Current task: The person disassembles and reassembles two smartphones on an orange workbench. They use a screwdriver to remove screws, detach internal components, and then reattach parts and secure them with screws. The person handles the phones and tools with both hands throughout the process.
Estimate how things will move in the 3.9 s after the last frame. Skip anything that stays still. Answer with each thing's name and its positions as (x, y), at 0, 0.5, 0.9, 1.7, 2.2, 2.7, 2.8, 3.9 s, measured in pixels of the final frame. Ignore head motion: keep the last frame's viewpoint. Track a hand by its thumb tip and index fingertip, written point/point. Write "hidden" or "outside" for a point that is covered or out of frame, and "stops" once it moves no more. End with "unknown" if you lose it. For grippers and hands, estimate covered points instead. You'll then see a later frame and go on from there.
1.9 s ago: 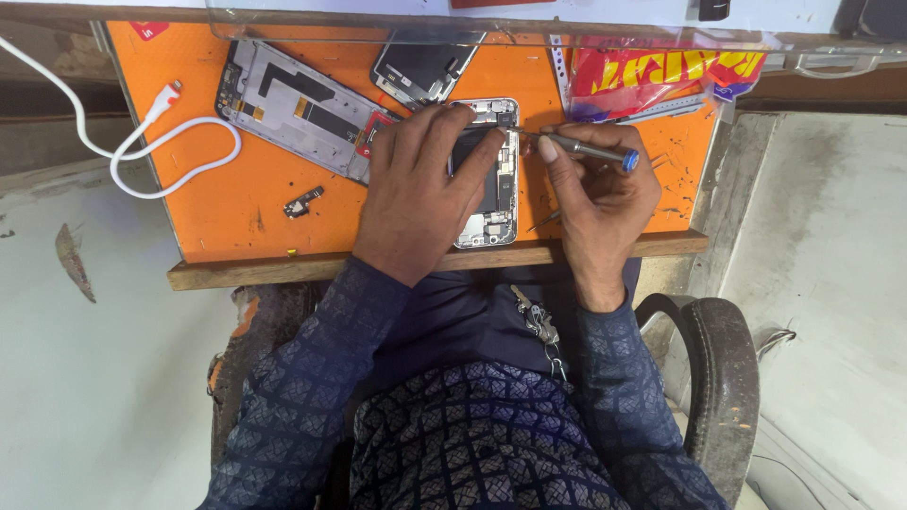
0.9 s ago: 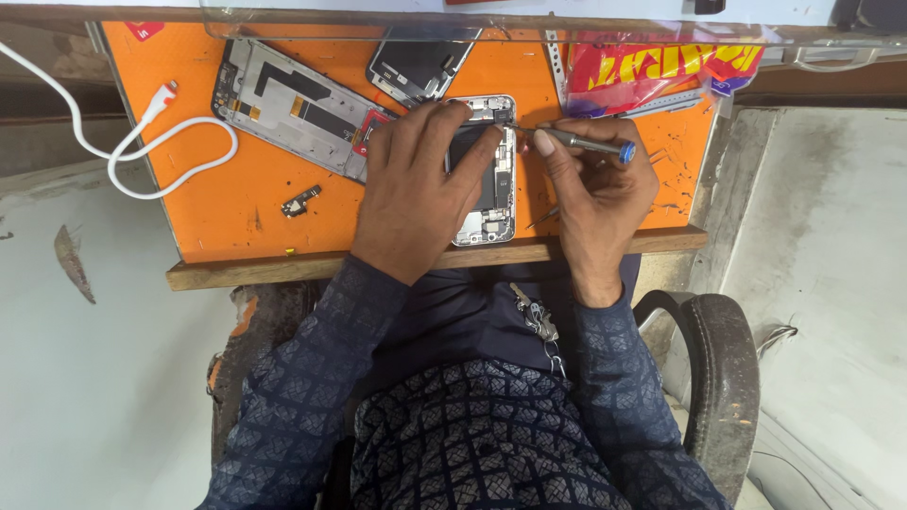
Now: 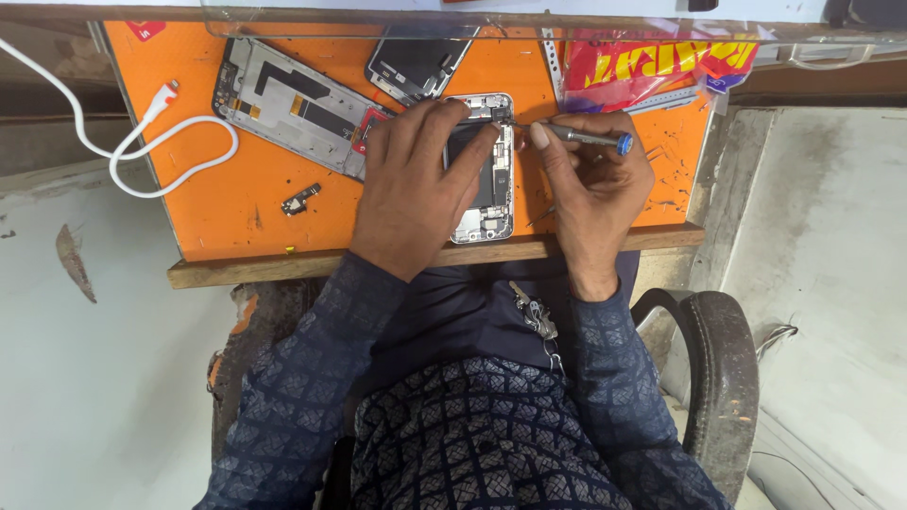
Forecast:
silver screwdriver with blue cap: (578, 135) (582, 134) (579, 135) (583, 134) (582, 136) (579, 138) (579, 135) (614, 132)
right hand: (539, 133)/(566, 128) (543, 133)/(565, 126) (543, 135)/(567, 126) (543, 132)/(568, 123) (539, 125)/(567, 112) (533, 123)/(560, 110) (538, 128)/(562, 118) (590, 127)/(613, 103)

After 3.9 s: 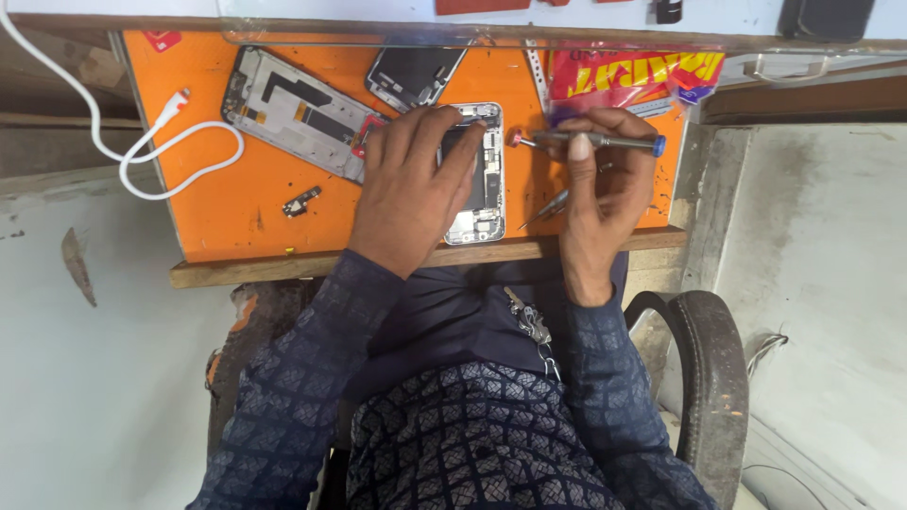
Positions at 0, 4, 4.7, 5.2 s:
silver screwdriver with blue cap: (598, 140) (562, 99) stops
left hand: (465, 172)/(476, 126) (556, 216)/(514, 228) (482, 76)/(474, 52) (485, 78)/(474, 54)

